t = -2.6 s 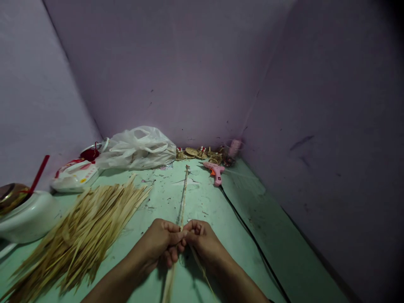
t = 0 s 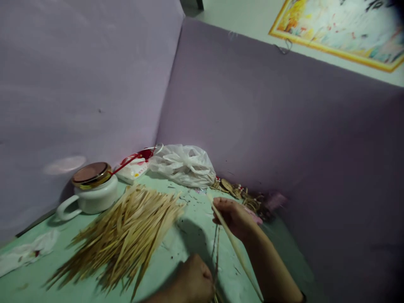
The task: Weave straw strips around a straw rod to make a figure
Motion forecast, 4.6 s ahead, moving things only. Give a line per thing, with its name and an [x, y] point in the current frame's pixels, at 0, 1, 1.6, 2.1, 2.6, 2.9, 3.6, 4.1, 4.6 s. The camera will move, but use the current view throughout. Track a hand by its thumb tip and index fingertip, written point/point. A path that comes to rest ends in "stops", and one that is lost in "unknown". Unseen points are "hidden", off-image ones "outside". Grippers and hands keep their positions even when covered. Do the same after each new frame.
braided straw rod: [217, 252] [222, 264] [221, 264] [221, 265] [222, 266] [226, 269] [221, 269] [224, 269] [223, 273]
wide pale straw strip: [235, 246] outside outside outside outside outside hidden hidden hidden
left hand: [209, 289]/[212, 296] [222, 287]/[214, 293] [221, 288]/[212, 294] [218, 289]/[215, 297] [224, 285]/[215, 290] [226, 288]/[220, 299] outside [230, 293]/outside [216, 294]/outside
right hand: [214, 207]/[215, 208] [226, 283]/[226, 288] [225, 290]/[216, 293] [225, 294]/[222, 302] [221, 284]/[223, 290] [225, 285]/[223, 289] [223, 289]/[228, 292] [224, 295]/[225, 290] outside

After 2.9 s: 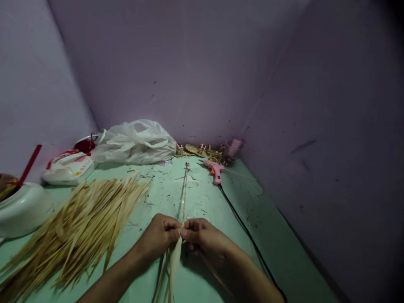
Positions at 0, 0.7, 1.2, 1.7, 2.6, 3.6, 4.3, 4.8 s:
left hand: [185, 233]/[181, 243] [174, 263]/[185, 247] [189, 235]/[185, 246] [180, 241]/[177, 250] [186, 241]/[180, 250] [175, 263]/[170, 270] [182, 246]/[174, 255] [189, 251]/[185, 262]
right hand: [177, 232]/[182, 235] [181, 235]/[189, 235] [181, 239]/[187, 234] [188, 243]/[189, 251] [184, 239]/[189, 242] stops

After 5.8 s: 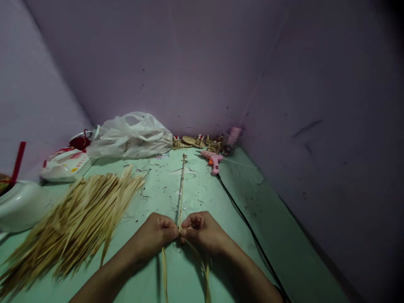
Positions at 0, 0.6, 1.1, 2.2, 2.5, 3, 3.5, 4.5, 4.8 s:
narrow straw strip: hidden hidden hidden [95, 221] [111, 237] [120, 241] [117, 238] [144, 258] [150, 287]
long tapered straw strip: hidden hidden hidden [95, 228] [121, 252] [125, 246] [163, 217] stops
left hand: [181, 231]/[178, 241] [178, 235]/[178, 243] [175, 236]/[178, 245] [118, 197]/[119, 202] [137, 225]/[126, 239] [156, 215]/[147, 228] [147, 209]/[147, 216] [168, 236]/[165, 248] [172, 242]/[168, 257]
right hand: [180, 232]/[181, 231] [187, 258]/[180, 259] [175, 229]/[176, 236] [174, 231]/[179, 238] [175, 231]/[178, 237] [175, 232]/[178, 236] [177, 232]/[178, 237] [176, 231]/[179, 235] [177, 235]/[176, 237]

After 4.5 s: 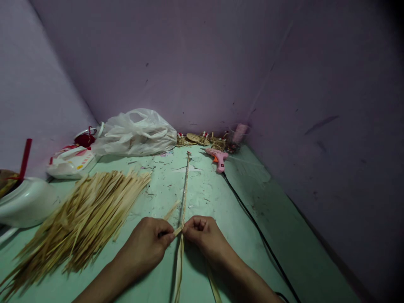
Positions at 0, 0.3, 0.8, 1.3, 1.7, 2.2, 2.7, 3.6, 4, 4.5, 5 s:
braided straw rod: [183, 215] [182, 216] [184, 215] [184, 218] [183, 218] [185, 218] [186, 220] [181, 224] [181, 217] [182, 215] [184, 219]
narrow straw strip: [151, 257] [158, 286] [158, 278] [161, 282] [159, 281] hidden hidden hidden hidden hidden hidden
left hand: [175, 235]/[172, 247] [179, 241]/[175, 256] [182, 238]/[177, 237] [189, 236]/[177, 236] [184, 236]/[179, 242] [183, 234]/[180, 244] [183, 239]/[184, 245] [181, 253]/[182, 256] [180, 231]/[179, 241] [180, 240]/[177, 249] [179, 241]/[177, 251]
right hand: [183, 229]/[186, 234] [184, 233]/[182, 236] [184, 232]/[185, 234] [183, 229]/[185, 233] [182, 231]/[183, 237] [188, 234]/[187, 238] [186, 256]/[180, 263] [179, 233]/[184, 238] [176, 234]/[184, 238] [182, 240]/[184, 246] [179, 267]/[176, 276]

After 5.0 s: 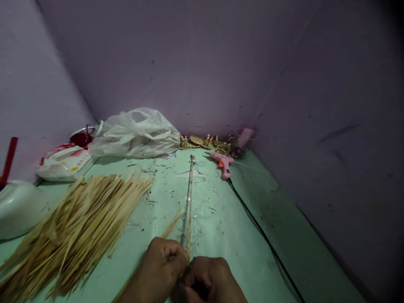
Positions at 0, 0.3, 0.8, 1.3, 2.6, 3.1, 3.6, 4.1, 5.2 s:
braided straw rod: [189, 231] [188, 233] [187, 236] [189, 240] [190, 240] [189, 241] [189, 239] [192, 244] [193, 282]
left hand: [185, 259]/[182, 271] [187, 263]/[185, 271] [182, 270]/[179, 288] [188, 255]/[188, 252] [188, 276]/[182, 286] [198, 292]/outside [186, 274]/[181, 285] [187, 281]/[189, 290] outside
right hand: [185, 292]/outside [195, 246]/[195, 250] [183, 257]/[191, 264] [188, 267]/[192, 257] [186, 268]/[192, 269] [186, 267]/[191, 268] [189, 270]/[191, 269] [190, 302]/outside [193, 293]/[198, 294]

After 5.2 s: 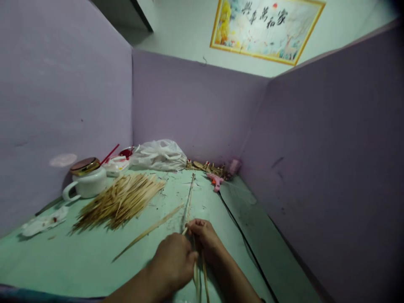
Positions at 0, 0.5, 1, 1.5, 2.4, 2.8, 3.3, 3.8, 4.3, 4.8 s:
left hand: [190, 240]/[188, 246] [183, 229]/[181, 229] unknown
right hand: [187, 223]/[190, 227] [185, 227]/[187, 228] [186, 233]/[186, 242] [188, 220]/[188, 222] [184, 222]/[187, 226] [186, 230]/[188, 233] [184, 228]/[189, 235] [184, 230]/[186, 232] [184, 224]/[188, 229] [191, 220]/[192, 224]

